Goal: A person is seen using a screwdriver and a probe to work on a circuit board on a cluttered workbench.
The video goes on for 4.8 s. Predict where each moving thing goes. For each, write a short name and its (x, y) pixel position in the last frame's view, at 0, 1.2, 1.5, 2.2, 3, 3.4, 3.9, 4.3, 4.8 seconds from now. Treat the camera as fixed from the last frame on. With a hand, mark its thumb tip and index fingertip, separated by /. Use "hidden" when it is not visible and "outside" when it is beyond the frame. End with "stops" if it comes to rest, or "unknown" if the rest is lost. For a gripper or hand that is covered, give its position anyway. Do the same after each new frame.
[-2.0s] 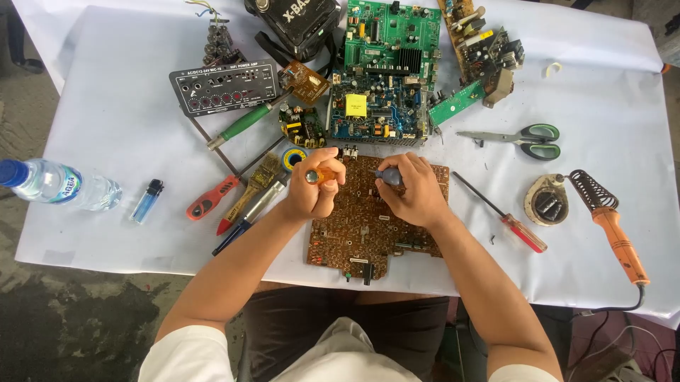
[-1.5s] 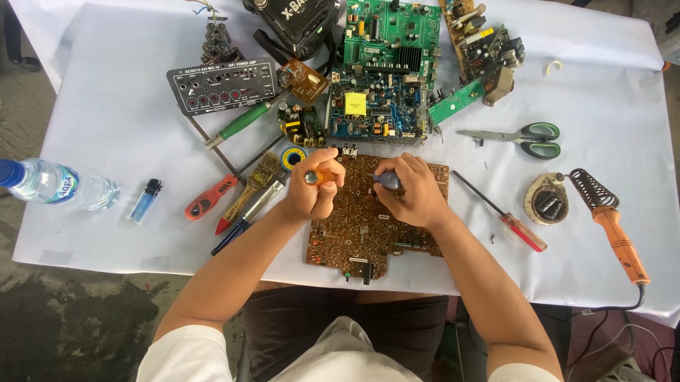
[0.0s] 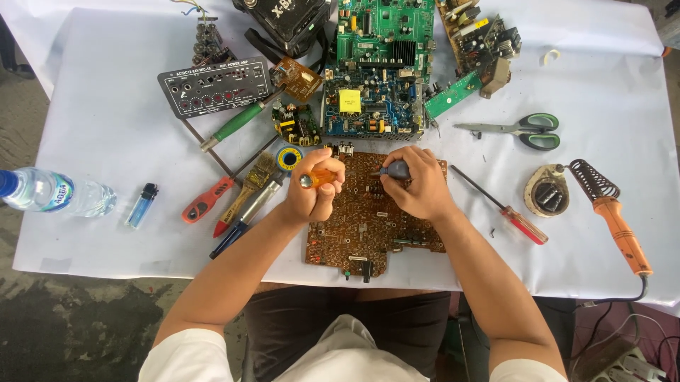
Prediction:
gray-blue handled probe screwdriver: (395, 170) (387, 179) (387, 181) (380, 177) (379, 180) (381, 181) (377, 185) (372, 187) (370, 188)
left hand: (330, 186)/(331, 151) (325, 189)/(331, 155) (324, 190)/(333, 157) (326, 189)/(333, 156) (320, 188)/(327, 154) stops
right hand: (385, 178)/(385, 168) (378, 188)/(379, 176) (378, 191)/(377, 179) (372, 185)/(371, 172) (370, 187)/(369, 175) (370, 187)/(370, 174) (365, 193)/(368, 176) (358, 191)/(355, 178) (357, 192)/(352, 180)

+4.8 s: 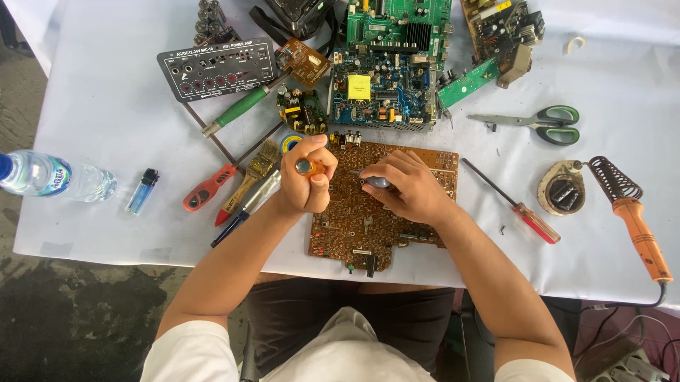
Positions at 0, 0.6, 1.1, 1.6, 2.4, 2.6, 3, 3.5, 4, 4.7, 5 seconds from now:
orange-handled screwdriver: (311, 168) (313, 171) (310, 166) (305, 132) (340, 137) (342, 146) (337, 142) (346, 144) (346, 145) (337, 142) (307, 155)
gray-blue handled probe screwdriver: (377, 181) (401, 173) (408, 169) (459, 149) (458, 154) (460, 151) (461, 148) (465, 145) (465, 144) (452, 150) (403, 184)
left hand: (323, 178)/(328, 138) (322, 184)/(330, 143) (314, 179)/(314, 141) (301, 123)/(318, 101) (354, 140)/(351, 122) (353, 148)/(352, 130) (351, 144)/(346, 131) (360, 146)/(355, 130) (360, 147)/(355, 133) (360, 136)/(356, 123) (301, 165)/(319, 141)
right hand: (363, 185)/(358, 172) (387, 180)/(388, 167) (396, 182)/(396, 170) (438, 152)/(444, 147) (452, 158)/(450, 157) (453, 153)/(451, 153) (454, 152)/(452, 150) (455, 148)/(456, 145) (454, 148)/(455, 145) (439, 147)/(441, 146) (387, 192)/(388, 180)

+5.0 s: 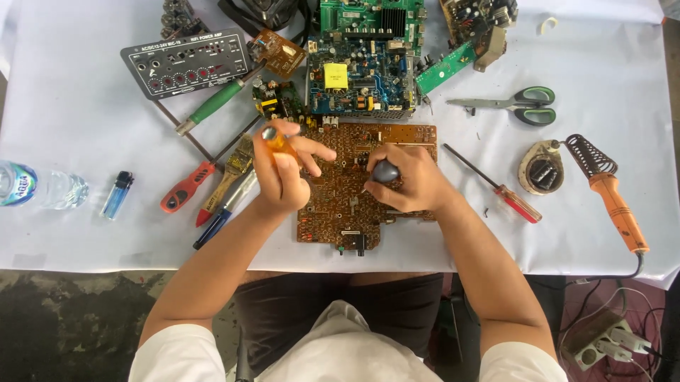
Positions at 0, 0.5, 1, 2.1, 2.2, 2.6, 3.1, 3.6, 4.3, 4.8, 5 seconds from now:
orange-handled screwdriver: (284, 147) (307, 163) (290, 161) (296, 163) (295, 163) (295, 165) (290, 168) (305, 170) (303, 171) (301, 168) (298, 167)
gray-blue handled probe screwdriver: (384, 173) (359, 185) (362, 185) (357, 179) (359, 181) (360, 180) (363, 180) (365, 178) (364, 179) (369, 174) (372, 173)
left hand: (278, 158)/(295, 133) (323, 168)/(325, 142) (299, 171)/(307, 142) (311, 170)/(310, 139) (309, 170)/(308, 139) (310, 172)/(307, 140) (305, 176)/(300, 141) (317, 189)/(312, 145) (312, 194)/(309, 145) (312, 190)/(305, 142) (307, 186)/(296, 139)
right hand: (368, 182)/(369, 169) (348, 195)/(345, 179) (350, 198)/(348, 182) (344, 189)/(344, 173) (345, 191)/(344, 175) (347, 189)/(346, 175) (350, 189)/(349, 175) (353, 187)/(351, 174) (354, 190)/(351, 177) (356, 183)/(355, 170) (359, 181)/(358, 169)

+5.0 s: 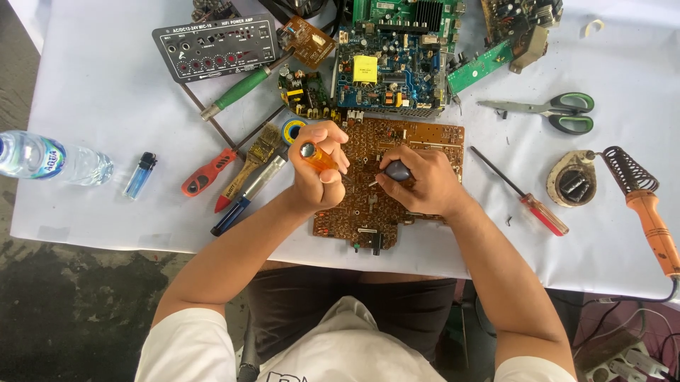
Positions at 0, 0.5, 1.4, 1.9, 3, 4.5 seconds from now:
orange-handled screwdriver: (322, 161) (325, 161) (326, 162) (327, 162) (327, 165) (340, 172)
gray-blue handled probe screwdriver: (395, 172) (401, 168) (405, 162) (404, 162) (401, 163) (412, 171)
left hand: (329, 181)/(322, 132) (328, 180)/(322, 128) (333, 183)/(325, 134) (332, 186)/(327, 136) (332, 188)/(327, 138) (345, 197)/(337, 144)
right hand: (381, 179)/(382, 167) (387, 172)/(387, 162) (392, 163)/(394, 155) (391, 165)/(391, 156) (390, 165)/(388, 154) (397, 177)/(396, 170)

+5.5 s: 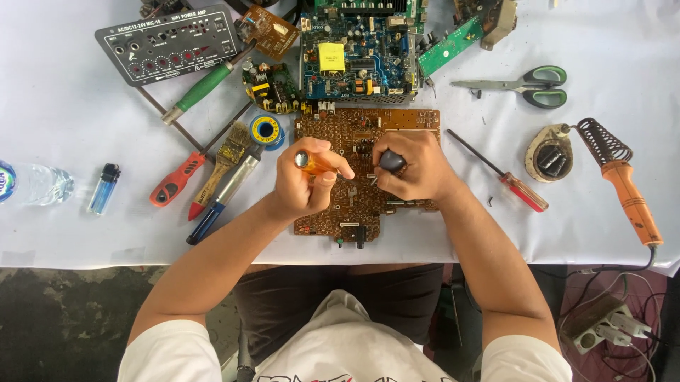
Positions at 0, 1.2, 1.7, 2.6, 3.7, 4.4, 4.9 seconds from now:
orange-handled screwdriver: (318, 167) (314, 165) (311, 165) (297, 165) stops
gray-blue handled probe screwdriver: (390, 162) (383, 165) (382, 166) (369, 176) (351, 190) stops
left hand: (333, 176)/(330, 146) (330, 173)/(326, 143) (326, 172)/(324, 142) (309, 175)/(317, 144) (310, 171)/(318, 142) (311, 176)/(315, 141) (310, 177)/(312, 142)
right hand: (373, 171)/(373, 160) (369, 173)/(369, 164) (367, 173)/(367, 165) (356, 184)/(353, 177) (337, 201)/(334, 186) (331, 198)/(328, 185) (330, 204)/(328, 189)

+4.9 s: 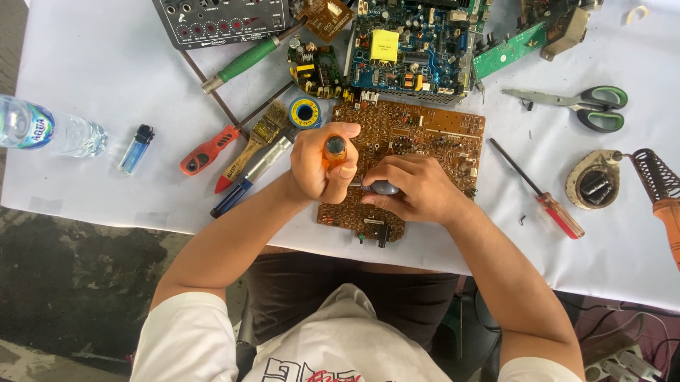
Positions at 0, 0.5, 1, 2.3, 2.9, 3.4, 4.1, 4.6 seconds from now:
gray-blue handled probe screwdriver: (381, 188) (386, 177) (387, 179) (395, 169) (402, 167) stops
left hand: (352, 168)/(358, 132) (351, 170)/(352, 134) (342, 169)/(349, 126) (337, 171)/(335, 122) (337, 174)/(337, 124) (340, 177)/(338, 126) (339, 175)/(337, 122) (337, 172)/(335, 119)
right hand: (362, 197)/(363, 182) (368, 185)/(369, 171) (370, 186)/(372, 172) (380, 173)/(381, 164) (387, 172)/(389, 162) stops

